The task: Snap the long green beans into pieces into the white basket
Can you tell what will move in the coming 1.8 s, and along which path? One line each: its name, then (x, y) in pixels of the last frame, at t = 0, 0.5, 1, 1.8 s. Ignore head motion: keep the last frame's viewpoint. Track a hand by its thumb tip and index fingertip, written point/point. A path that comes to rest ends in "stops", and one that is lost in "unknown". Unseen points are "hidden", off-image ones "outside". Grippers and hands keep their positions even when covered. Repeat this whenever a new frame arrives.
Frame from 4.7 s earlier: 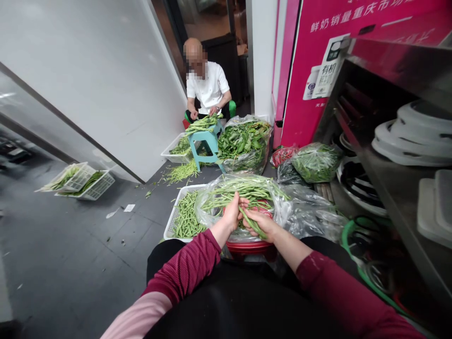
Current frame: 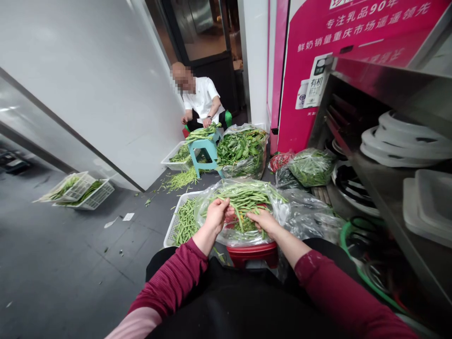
handful of long green beans: (249, 218) (254, 221) (257, 217) (250, 238)
left hand: (231, 199)/(227, 204) (239, 205)/(235, 204) (250, 214)/(249, 218) (237, 207)/(238, 212)
right hand: (247, 213)/(249, 216) (247, 213)/(250, 218) (255, 207)/(260, 212) (240, 231)/(245, 233)

